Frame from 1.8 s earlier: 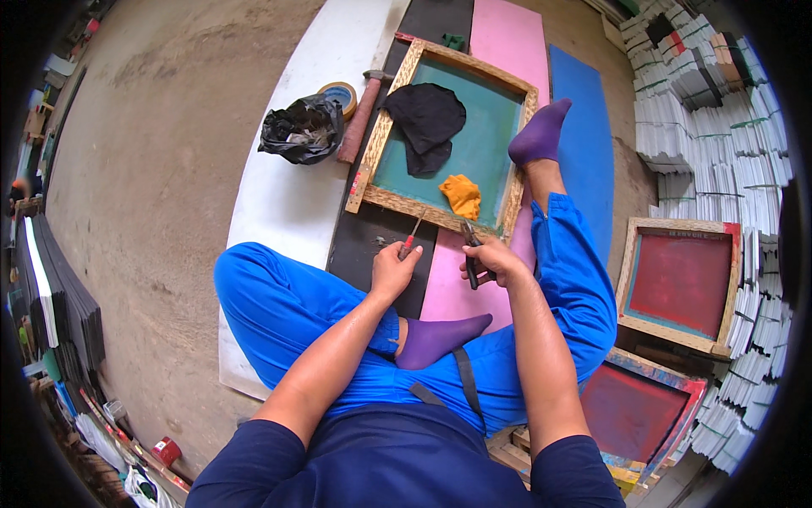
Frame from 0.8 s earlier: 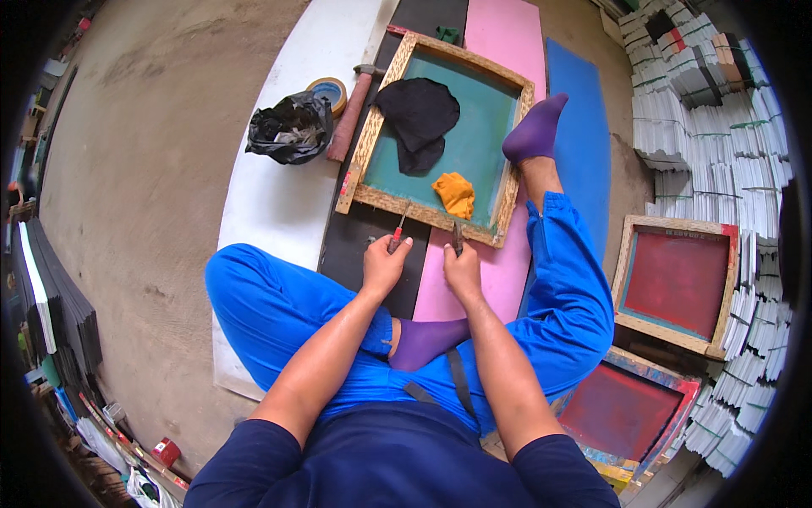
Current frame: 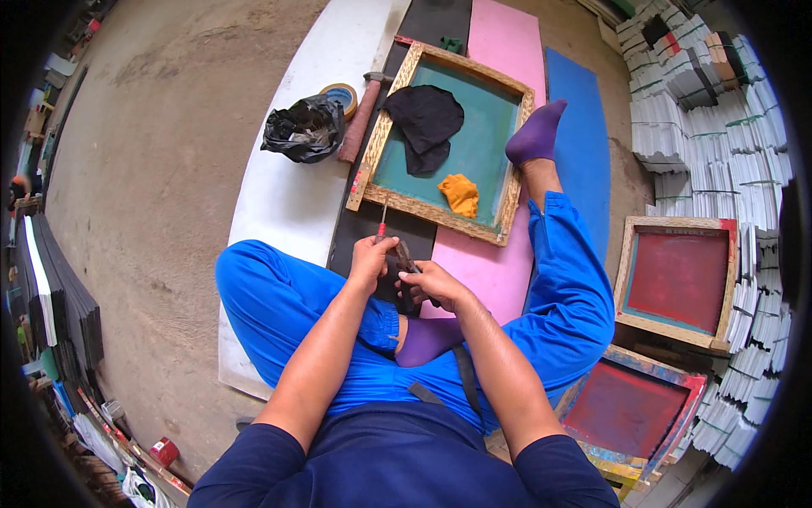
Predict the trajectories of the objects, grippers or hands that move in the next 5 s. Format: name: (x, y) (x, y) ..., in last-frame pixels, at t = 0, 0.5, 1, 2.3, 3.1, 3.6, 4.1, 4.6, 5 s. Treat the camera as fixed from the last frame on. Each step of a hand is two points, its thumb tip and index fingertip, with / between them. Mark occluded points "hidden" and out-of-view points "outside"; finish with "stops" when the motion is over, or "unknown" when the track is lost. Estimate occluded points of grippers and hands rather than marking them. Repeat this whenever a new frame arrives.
red-handled screwdriver: (382, 229) (374, 224) (377, 223) (375, 227) (387, 233) (389, 231) (386, 230) (377, 226) (364, 227)
black-handled pliers: (409, 265) (469, 253) (478, 251) (405, 261) (462, 252) (465, 245) (465, 249) (412, 260) (437, 258)
right hand: (402, 276)/(399, 275) (459, 254)/(461, 260) (465, 245)/(470, 254) (398, 276)/(400, 275) (452, 247)/(457, 261) (457, 246)/(466, 251) (452, 248)/(455, 256) (402, 270)/(403, 272) (424, 258)/(425, 261)

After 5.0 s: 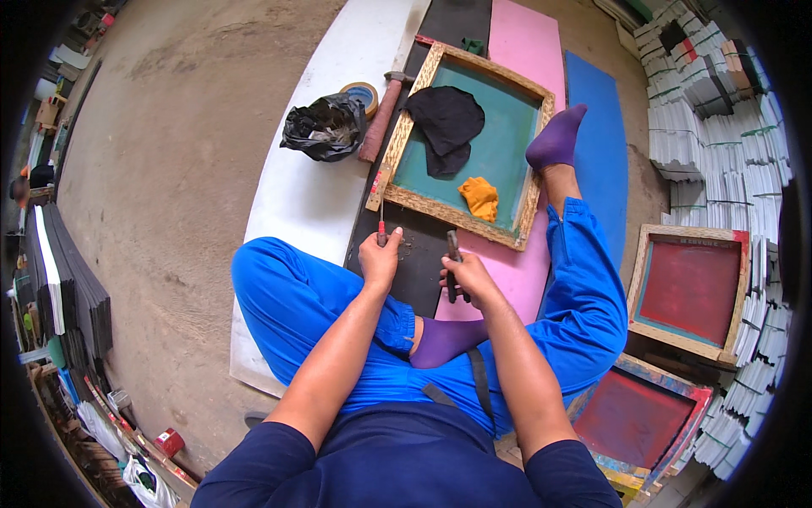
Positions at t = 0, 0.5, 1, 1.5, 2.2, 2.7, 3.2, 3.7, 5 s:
red-handled screwdriver: (382, 227) (398, 228) (407, 226) (402, 229) (400, 230) (379, 224) (391, 230) (400, 228) (396, 225)
black-handled pliers: (454, 260) (474, 257) (472, 256) (470, 256) (432, 264) (412, 267) (460, 256) (467, 246) (424, 260)
left hand: (400, 229)/(395, 245) (412, 231)/(406, 247) (421, 229)/(413, 249) (414, 232)/(409, 249) (417, 234)/(416, 236) (396, 226)/(394, 236) (404, 231)/(399, 246) (411, 230)/(406, 247) (414, 232)/(414, 234)
right hand: (441, 260)/(442, 263) (462, 253)/(466, 261) (461, 249)/(462, 257) (461, 249)/(460, 260) (424, 274)/(419, 266) (410, 268)/(404, 263) (451, 254)/(453, 255) (465, 253)/(462, 256) (414, 275)/(413, 268)

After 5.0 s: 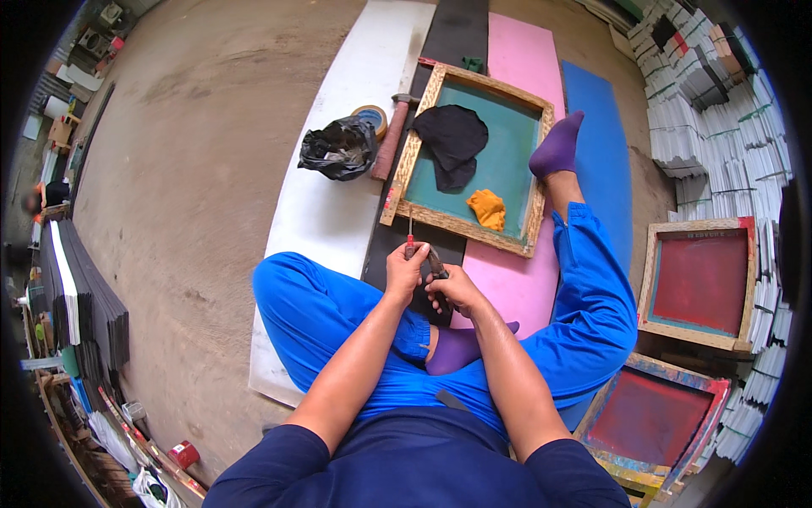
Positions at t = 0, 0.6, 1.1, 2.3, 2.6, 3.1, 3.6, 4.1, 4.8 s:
red-handled screwdriver: (410, 239) (388, 240) (416, 243) (420, 241) (405, 238) (400, 241) (415, 245) (420, 243) (420, 240)
black-handled pliers: (438, 271) (436, 278) (485, 264) (460, 267) (441, 271) (463, 266) (486, 262) stops
left hand: (426, 244)/(427, 247) (405, 243)/(400, 254) (428, 246)/(421, 263) (434, 245)/(437, 251) (422, 244)/(423, 247) (409, 245)/(402, 254) (425, 248)/(416, 259) (429, 245)/(421, 258) (430, 242)/(422, 257)
right hand: (428, 286)/(427, 279) (429, 279)/(428, 279) (475, 266)/(481, 270) (452, 272)/(457, 277) (432, 276)/(432, 280) (453, 266)/(453, 267) (475, 259)/(480, 265) (478, 262)/(483, 265) (484, 261)/(493, 259)

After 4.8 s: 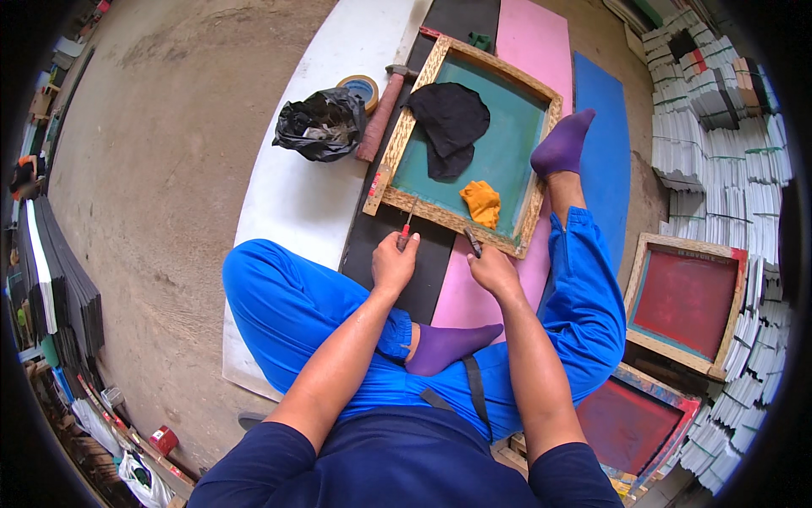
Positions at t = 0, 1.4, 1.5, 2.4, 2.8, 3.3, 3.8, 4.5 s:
red-handled screwdriver: (406, 230) (390, 228) (385, 228) (403, 235) (406, 232) (411, 231) (407, 232) (380, 229)
black-handled pliers: (478, 253) (421, 267) (422, 271) (484, 260) (492, 260) (491, 259) (480, 254) (410, 274)
left hand: (417, 233)/(407, 249) (406, 235)/(404, 245) (401, 234)/(398, 245) (418, 242)/(405, 250) (420, 238)/(407, 252) (424, 235)/(413, 251) (419, 237)/(409, 252) (395, 235)/(392, 243)
right hand: (472, 257)/(481, 254) (412, 275)/(416, 280) (413, 275)/(415, 278) (472, 254)/(478, 264) (479, 254)/(487, 267) (480, 257)/(486, 269) (471, 254)/(475, 262) (402, 282)/(401, 284)

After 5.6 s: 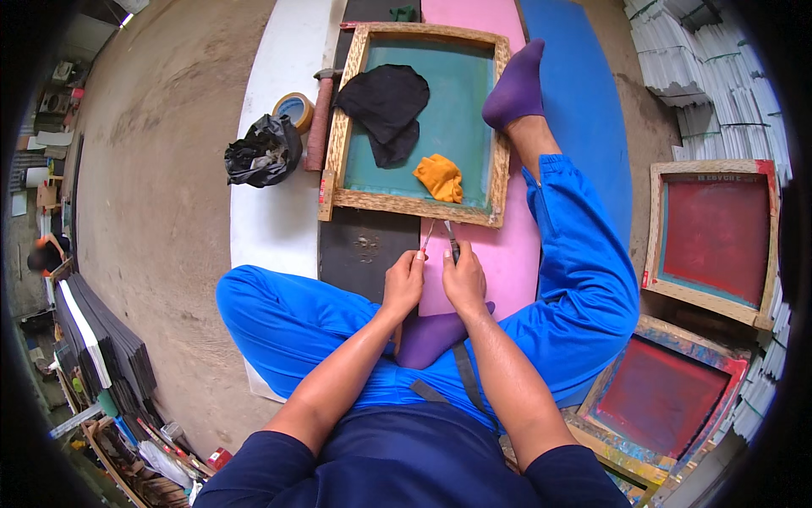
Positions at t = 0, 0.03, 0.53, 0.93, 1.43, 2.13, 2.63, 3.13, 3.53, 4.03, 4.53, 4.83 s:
red-handled screwdriver: (422, 248) (423, 248) (429, 247) (431, 245) (424, 241) (427, 245) (421, 241) (417, 241) (414, 243) (405, 241) (364, 235) (353, 234)
black-handled pliers: (454, 249) (455, 249) (454, 249) (454, 249) (455, 247) (474, 229) (459, 244) (451, 248) (449, 246) (446, 244) (401, 256) (383, 264)
left hand: (420, 252)/(423, 256) (419, 252)/(424, 258) (421, 247)/(436, 259) (430, 247)/(435, 254) (429, 248)/(418, 252) (426, 251)/(420, 258) (420, 246)/(417, 253) (414, 246)/(413, 254) (413, 248)/(410, 256) (404, 245)/(403, 249) (375, 232)/(381, 247) (366, 239)/(369, 247)
right hand: (449, 252)/(457, 245) (449, 252)/(457, 245) (447, 251)/(456, 246) (448, 250)/(457, 245) (448, 249)/(455, 248) (481, 240)/(481, 237) (448, 239)/(450, 241) (447, 238)/(442, 236) (445, 236)/(433, 238) (435, 235)/(432, 247) (393, 264)/(401, 268) (378, 277)/(389, 279)

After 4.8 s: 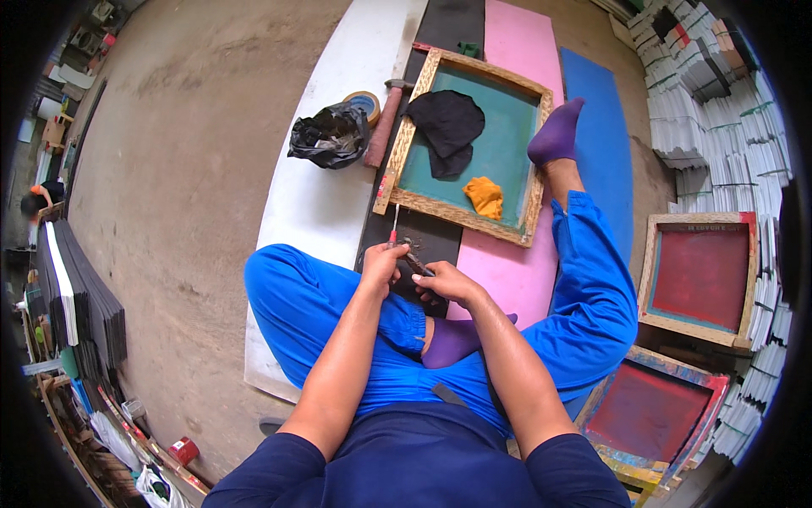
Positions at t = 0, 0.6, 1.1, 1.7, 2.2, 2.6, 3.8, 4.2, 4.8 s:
red-handled screwdriver: (393, 235) (422, 244) (434, 245) (440, 244) (432, 239) (414, 240) (426, 244) (429, 242) (435, 241)
black-handled pliers: (417, 268) (479, 255) (491, 249) (489, 249) (485, 247) (466, 252) (490, 253) stops
left hand: (406, 242)/(406, 250) (431, 247)/(418, 260) (443, 249)/(428, 263) (448, 246)/(436, 254) (440, 242)/(429, 255) (426, 243)/(420, 259) (436, 251)/(422, 262) (438, 247)/(424, 260) (444, 245)/(432, 258)
right hand: (412, 278)/(418, 283) (469, 253)/(474, 263) (480, 243)/(488, 256) (485, 248)/(493, 262) (477, 244)/(480, 253) (458, 252)/(464, 258) (478, 250)/(484, 261) stops

